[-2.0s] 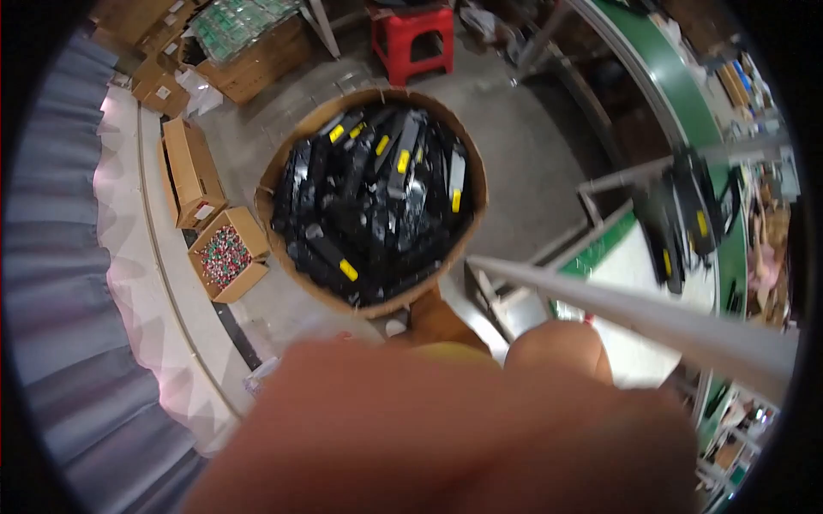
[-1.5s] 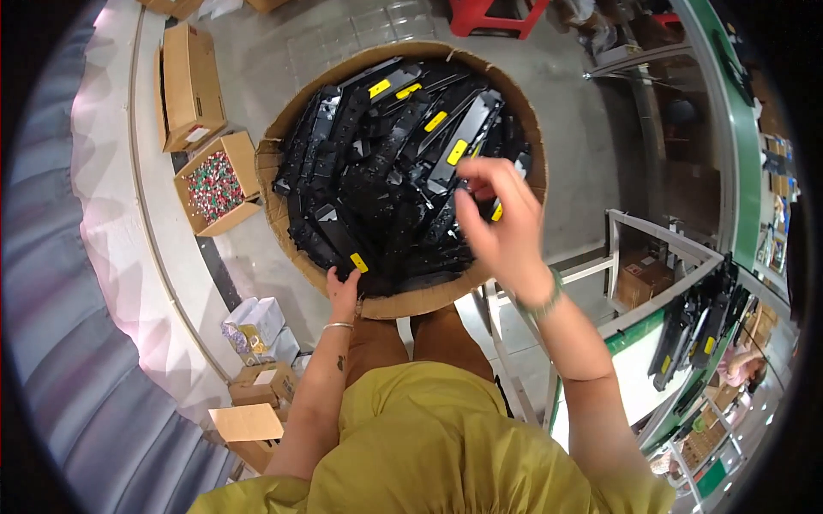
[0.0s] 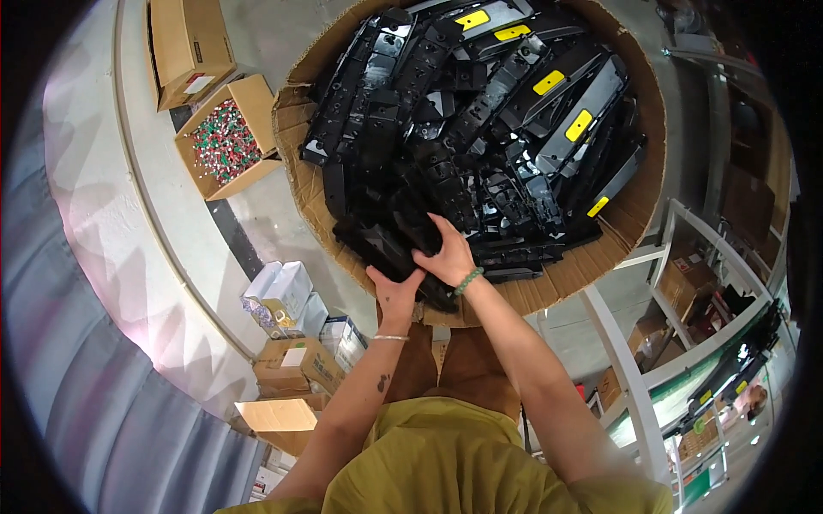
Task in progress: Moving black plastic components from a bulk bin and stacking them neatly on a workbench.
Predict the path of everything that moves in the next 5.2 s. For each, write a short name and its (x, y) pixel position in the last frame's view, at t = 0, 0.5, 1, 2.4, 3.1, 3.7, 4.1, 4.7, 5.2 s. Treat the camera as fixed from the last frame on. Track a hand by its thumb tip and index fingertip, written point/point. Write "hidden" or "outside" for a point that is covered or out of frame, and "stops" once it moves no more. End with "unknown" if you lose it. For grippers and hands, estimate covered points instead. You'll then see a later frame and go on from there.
bunch of black plastic components: (396, 244) (404, 254) (427, 226) (444, 238) (486, 279) (680, 337) (670, 354) (673, 371) (702, 372)
left hand: (422, 263)/(384, 251) (432, 284)/(409, 245) (453, 232)/(418, 201) (445, 248)/(439, 213) (495, 271)/(485, 210) (705, 344)/(706, 303) (694, 364)/(693, 324) (710, 402)/(721, 352) (724, 408)/(720, 372)
right hand: (417, 248)/(432, 209) (420, 262)/(424, 221) (443, 205)/(474, 165) (472, 242)/(456, 215) (530, 282)/(513, 241) (706, 373)/(703, 348) (691, 384)/(691, 359) (690, 391)/(694, 362) (704, 411)/(709, 378)

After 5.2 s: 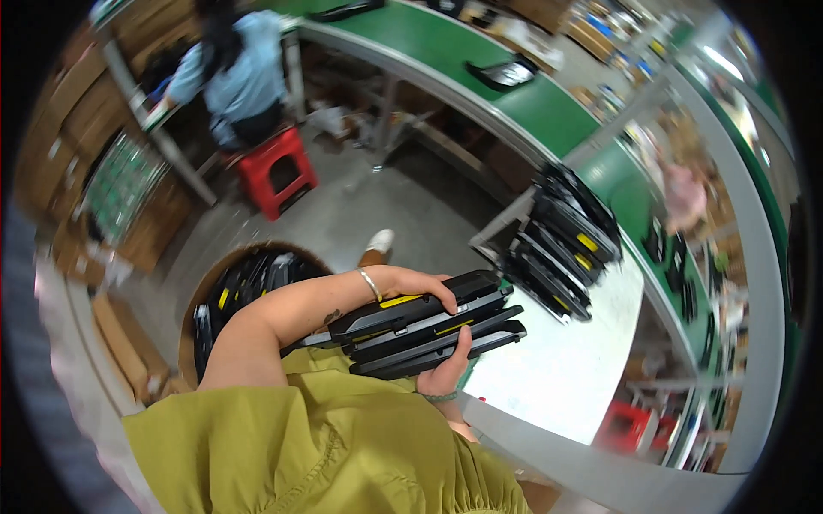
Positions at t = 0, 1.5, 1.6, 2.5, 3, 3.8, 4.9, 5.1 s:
bunch of black plastic components: (424, 325) (531, 334) (531, 330) (525, 321) (530, 329) (532, 339) stops
left hand: (452, 310)/(462, 297) (490, 286)/(532, 314) (475, 270)/(511, 309) (556, 342)/(580, 340) (587, 354)/(598, 359) (586, 353)/(598, 361) (288, 291)/(316, 294) (293, 291)/(310, 288)
right hand: (469, 330)/(456, 313) (528, 363)/(518, 403) (526, 360)/(520, 394) (496, 286)/(482, 281) (487, 278)/(479, 281) (455, 275)/(457, 279) (288, 288)/(273, 301) (285, 287)/(270, 300)

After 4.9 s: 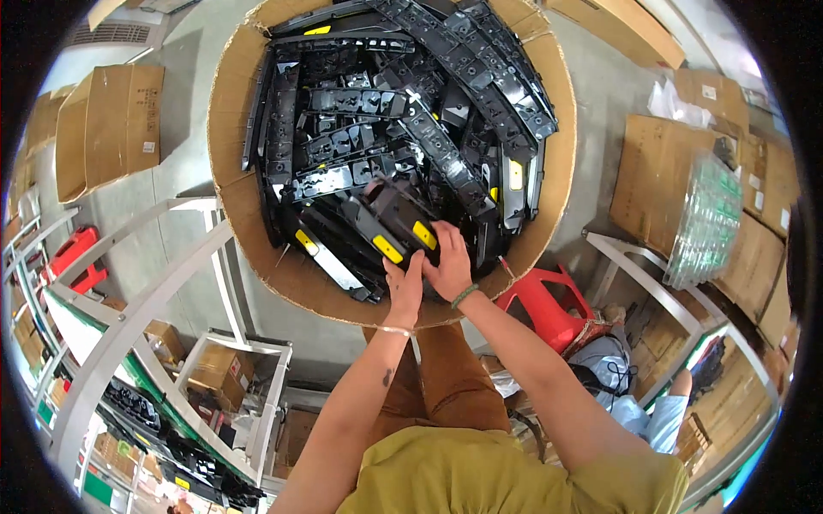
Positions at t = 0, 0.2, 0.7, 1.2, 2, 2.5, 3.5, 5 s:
bunch of black plastic components: (403, 234) (403, 233) (415, 250) (416, 244) (426, 246) (436, 191) (226, 451) (116, 354)
left hand: (420, 249)/(386, 252) (414, 251)/(397, 257) (428, 263)/(407, 248) (442, 261)/(414, 236) (450, 272)/(395, 237) (458, 212)/(411, 177) (234, 478)/(227, 439) (110, 360)/(88, 348)
right hand: (422, 254)/(436, 221) (428, 252)/(443, 217) (419, 259)/(443, 222) (421, 254)/(431, 214) (428, 261)/(433, 217) (436, 194)/(441, 164) (230, 455)/(195, 392) (96, 348)/(93, 326)

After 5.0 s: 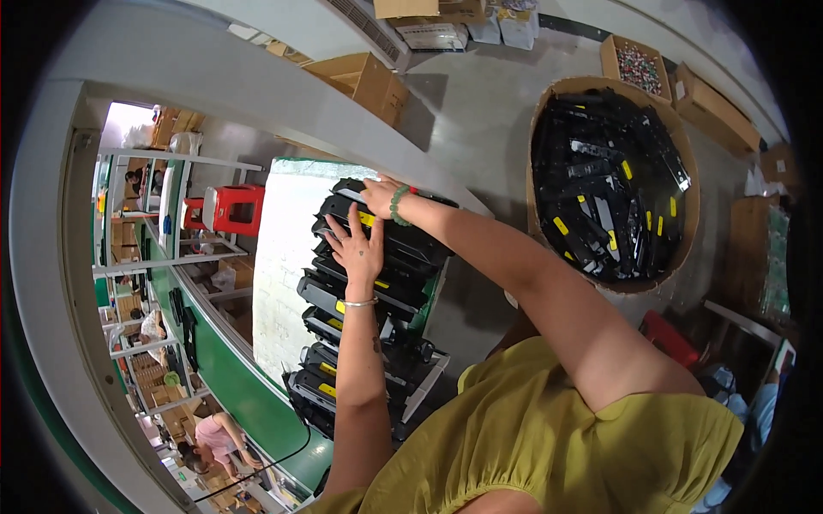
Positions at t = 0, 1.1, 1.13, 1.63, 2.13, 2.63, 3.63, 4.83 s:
bunch of black plastic components: hidden (639, 129) (637, 132) (647, 169) (650, 169) (645, 158) (645, 131) (660, 218)
left hand: (381, 220)/(352, 203) (624, 118)/(595, 105) (623, 118)/(591, 102) (642, 162)/(625, 152) (647, 160)/(640, 158) (649, 157)/(641, 152) (645, 126)/(645, 126) (669, 230)/(660, 220)
right hand: (365, 207)/(364, 196) (649, 154)/(657, 145) (649, 154)/(657, 147) (661, 175)/(676, 169) (661, 175)/(670, 167) (649, 163)/(659, 145) (650, 129)/(644, 129) (665, 230)/(669, 216)

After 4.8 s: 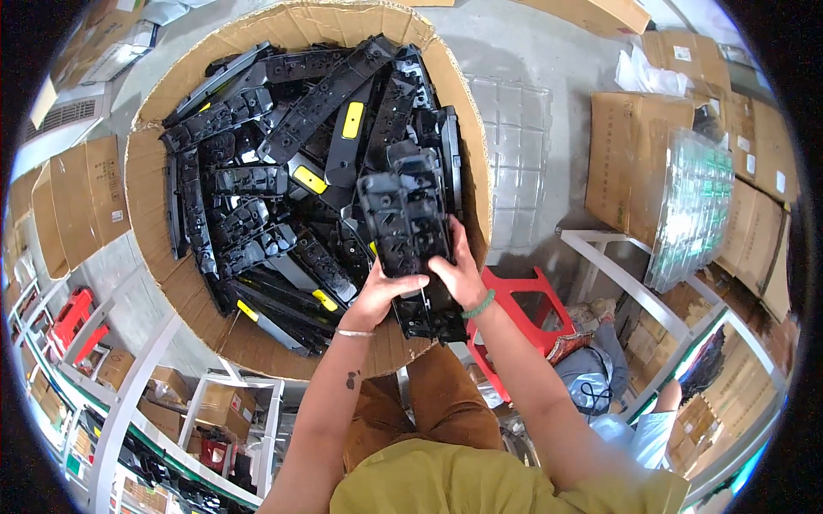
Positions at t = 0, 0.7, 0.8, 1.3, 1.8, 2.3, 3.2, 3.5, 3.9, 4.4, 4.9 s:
bunch of black plastic components: (411, 242) (389, 240) (384, 237) (390, 250) (378, 148) (388, 146) (244, 499) (162, 508) (142, 455) (149, 451) (156, 485)
left hand: (423, 281)/(413, 245) (393, 268)/(389, 239) (392, 264)/(387, 237) (400, 280)/(392, 253) (372, 139)/(368, 129) (383, 122)/(384, 125) outside/(235, 492) outside/(157, 506) (139, 474)/(139, 466) (155, 468)/(152, 471) (162, 493)/(153, 489)
right hand: (428, 260)/(441, 217) (398, 238)/(418, 207) (398, 237)/(422, 207) (404, 259)/(428, 219) (394, 138)/(382, 141) (410, 136)/(388, 136) (252, 504)/(230, 469) (147, 506)/(153, 497) (117, 443)/(112, 421) (106, 440)/(104, 430) (168, 496)/(150, 491)

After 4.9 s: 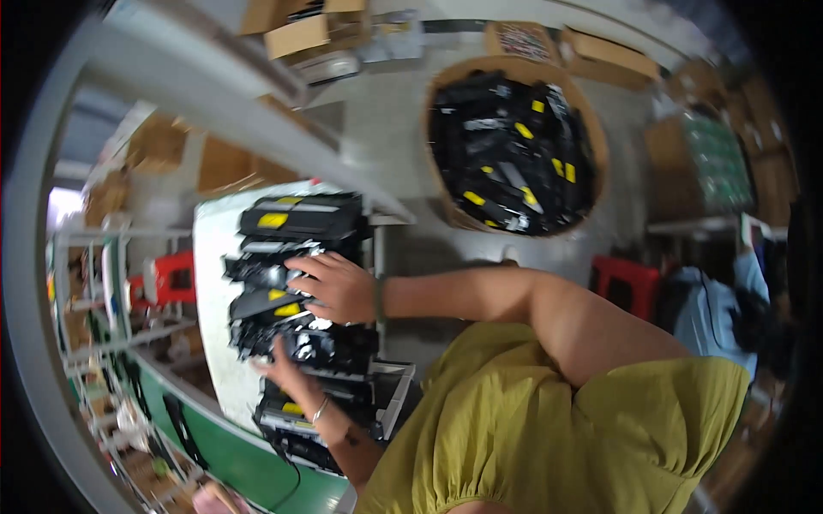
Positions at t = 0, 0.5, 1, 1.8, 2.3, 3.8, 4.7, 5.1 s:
bunch of black plastic components: hidden (523, 184) (511, 198) (538, 169) (552, 160) (548, 152) (550, 153) (547, 162)
left hand: (279, 338)/(251, 350) (479, 193)/(474, 197) (478, 193)/(448, 227) (524, 199)/(515, 197) (540, 176)/(533, 171) (524, 147)/(527, 155) (537, 162)/(540, 168) (534, 168)/(533, 175)
right hand: (320, 305)/(303, 281) (549, 230)/(549, 223) (518, 197)/(533, 180) (561, 184)/(569, 170) (567, 179)/(587, 167) (545, 163)/(554, 157) (552, 164)/(560, 160) (557, 160)/(558, 168)

